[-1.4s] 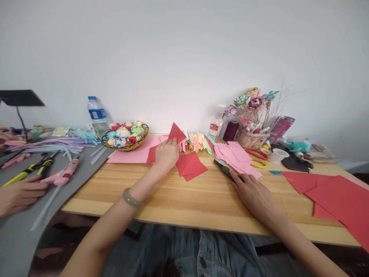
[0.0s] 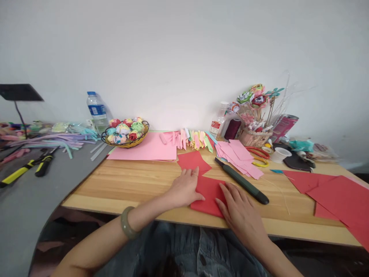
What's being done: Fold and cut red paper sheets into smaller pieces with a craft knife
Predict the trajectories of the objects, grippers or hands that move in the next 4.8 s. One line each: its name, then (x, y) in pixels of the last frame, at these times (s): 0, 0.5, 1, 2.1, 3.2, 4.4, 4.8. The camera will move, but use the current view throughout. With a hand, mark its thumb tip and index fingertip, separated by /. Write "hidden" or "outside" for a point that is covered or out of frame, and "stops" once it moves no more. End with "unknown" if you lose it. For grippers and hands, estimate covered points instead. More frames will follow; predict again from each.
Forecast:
red paper sheet: (209, 195) (207, 185) (206, 160) (210, 166) stops
left hand: (204, 199)/(199, 167) (207, 181)/(196, 178) (205, 156)/(201, 154) (202, 155)/(196, 162) (202, 157)/(195, 164) (203, 157)/(188, 166) (202, 157)/(190, 167)
right hand: (219, 199)/(220, 185) (218, 181)/(224, 164) (213, 157)/(211, 155) (219, 156)/(219, 159) (219, 156)/(222, 162) (221, 158)/(222, 161) (222, 158)/(223, 161)

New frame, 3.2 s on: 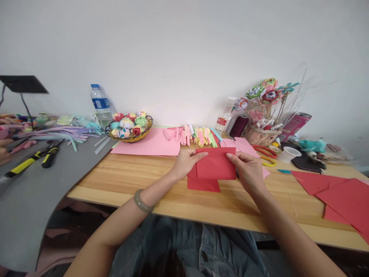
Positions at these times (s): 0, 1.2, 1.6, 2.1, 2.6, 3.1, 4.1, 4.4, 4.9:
red paper sheet: (216, 164) (216, 163) (216, 164) (217, 163) (217, 164) (212, 187) (208, 182) (207, 183) (204, 183)
left hand: (208, 154)/(200, 161) (208, 154)/(193, 163) (208, 154)/(194, 163) (210, 155)/(196, 164) (209, 157)/(202, 163) (202, 187)/(200, 185) (208, 182)/(211, 176) (209, 183)/(213, 177) (210, 184)/(213, 171)
right hand: (226, 154)/(228, 160) (228, 156)/(228, 158) (228, 156)/(229, 159) (229, 156)/(230, 159) (229, 158)/(229, 161) (232, 199)/(220, 197) (202, 205)/(194, 193) (207, 211)/(198, 200) (215, 187)/(209, 180)

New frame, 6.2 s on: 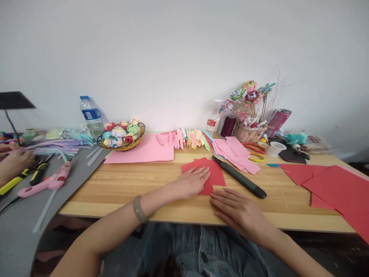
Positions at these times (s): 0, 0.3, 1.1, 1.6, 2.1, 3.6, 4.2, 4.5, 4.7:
dark craft knife: (240, 177) (235, 174) (237, 196) (239, 215) (239, 214) (234, 206) stops
left hand: (203, 183)/(211, 174) (203, 185)/(211, 170) (212, 180)/(212, 168) unknown
right hand: (219, 209)/(210, 200) (234, 178)/(235, 167) unknown

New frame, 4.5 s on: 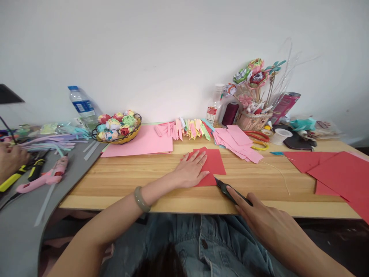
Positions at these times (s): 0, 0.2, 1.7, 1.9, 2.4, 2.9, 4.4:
dark craft knife: (235, 195) (235, 195) (224, 164) (226, 162) (244, 156) (240, 146) (251, 153)
red paper sheet: (204, 175) hidden (204, 176) (204, 175) (200, 174) (197, 162) (204, 162)
right hand: (246, 207)/(230, 187) (248, 209)/(231, 187) (233, 174)/(222, 160) (230, 170)/(224, 157) (249, 164)/(249, 151) (244, 151)/(244, 142) (222, 176)/(217, 174)

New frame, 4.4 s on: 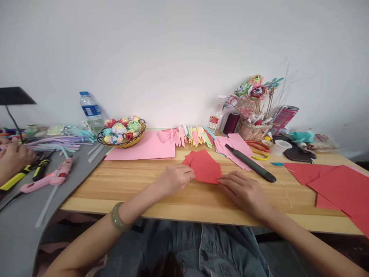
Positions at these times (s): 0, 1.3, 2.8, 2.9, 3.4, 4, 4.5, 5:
red paper sheet: (206, 169) (212, 183) (211, 185) (213, 186) (219, 196) (218, 187) (217, 193) (217, 197)
red paper half sheet: hidden (195, 165) (195, 164) (195, 163) (192, 157) stops
left hand: (193, 176)/(194, 178) (207, 198)/(204, 182) (192, 170)/(192, 170) (196, 173)/(190, 169) (199, 174)/(201, 175) (206, 184)/(204, 183) (213, 195)/(206, 185) (212, 197)/(206, 193)
right hand: (223, 184)/(218, 183) (233, 207)/(215, 198) (235, 203)/(223, 197) (237, 206)/(224, 200) (244, 219)/(232, 215) (227, 186)/(227, 179) (223, 187)/(226, 177) (223, 190)/(226, 187)

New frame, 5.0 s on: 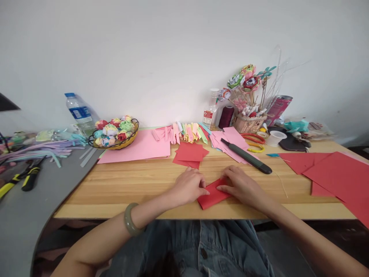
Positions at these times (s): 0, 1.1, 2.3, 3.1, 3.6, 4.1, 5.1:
red paper sheet: (214, 193) (215, 182) (209, 159) (210, 160) (211, 160) (211, 160) (208, 178)
left hand: (209, 193)/(203, 190) (206, 180)/(199, 179) (199, 153)/(196, 152) (199, 156)/(197, 153) (198, 155)/(197, 152) (198, 156)/(198, 154) (199, 184)/(197, 185)
right hand: (220, 185)/(223, 182) (220, 178)/(222, 180) (222, 156)/(222, 156) (224, 156)/(224, 156) (225, 156)/(224, 155) (226, 156)/(225, 156) (222, 185)/(218, 185)

